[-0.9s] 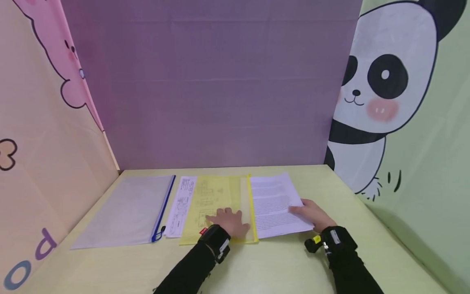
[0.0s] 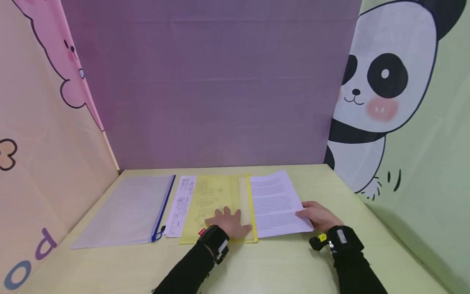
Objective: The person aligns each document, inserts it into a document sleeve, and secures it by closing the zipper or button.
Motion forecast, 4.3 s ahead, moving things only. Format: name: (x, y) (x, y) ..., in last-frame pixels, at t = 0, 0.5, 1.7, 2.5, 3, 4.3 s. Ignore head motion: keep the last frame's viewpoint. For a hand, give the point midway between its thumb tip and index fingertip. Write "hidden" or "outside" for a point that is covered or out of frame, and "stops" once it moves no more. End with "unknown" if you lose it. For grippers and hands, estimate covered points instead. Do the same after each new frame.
white printed text document: (272, 203) (269, 203) (265, 206) (264, 204) (263, 203) (257, 204)

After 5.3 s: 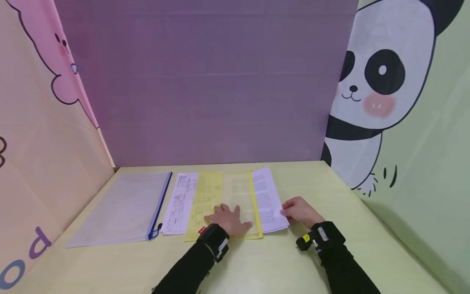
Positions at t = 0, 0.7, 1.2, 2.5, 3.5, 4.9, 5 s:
white printed text document: (251, 201) (250, 201) (249, 201) (244, 202) (247, 202) (241, 203) (242, 203)
right hand: (282, 211) (282, 212) (280, 212) (275, 213) (279, 213) (272, 214) (272, 214)

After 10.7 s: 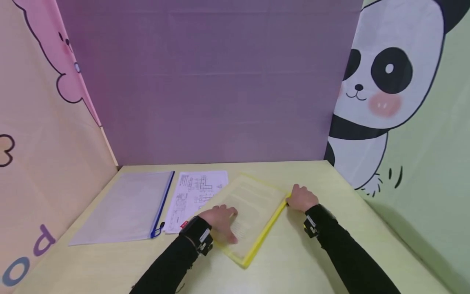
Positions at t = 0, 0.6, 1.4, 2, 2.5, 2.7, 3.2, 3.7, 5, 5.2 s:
right hand: (292, 198) (301, 205) (300, 203) (299, 206) (297, 207) (295, 209) (292, 211) (291, 212) (287, 216) (286, 216)

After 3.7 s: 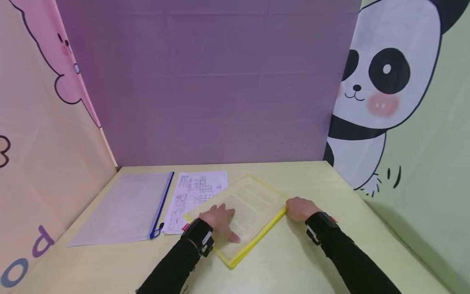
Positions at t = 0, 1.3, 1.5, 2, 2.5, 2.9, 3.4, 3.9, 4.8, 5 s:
right hand: (290, 213) (286, 216) (285, 216) (283, 220) (282, 221) (282, 222) (279, 224) (278, 225) (275, 229) (275, 228)

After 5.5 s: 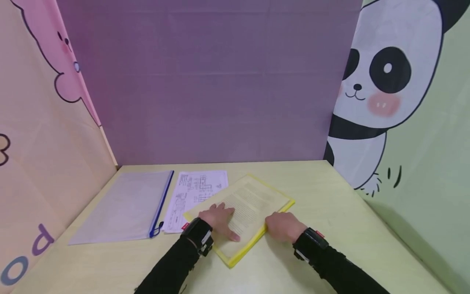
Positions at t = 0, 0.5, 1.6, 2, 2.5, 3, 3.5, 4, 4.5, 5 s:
yellow translucent zipper document sleeve: (239, 214) (239, 214) (239, 214) (237, 212) (240, 208) (238, 202) stops
white printed text document: (241, 212) (241, 212) (240, 212) (239, 210) (241, 207) (239, 202) stops
right hand: (273, 231) (271, 233) (269, 236) (273, 225) (276, 210) (272, 206) (271, 204) (272, 205) stops

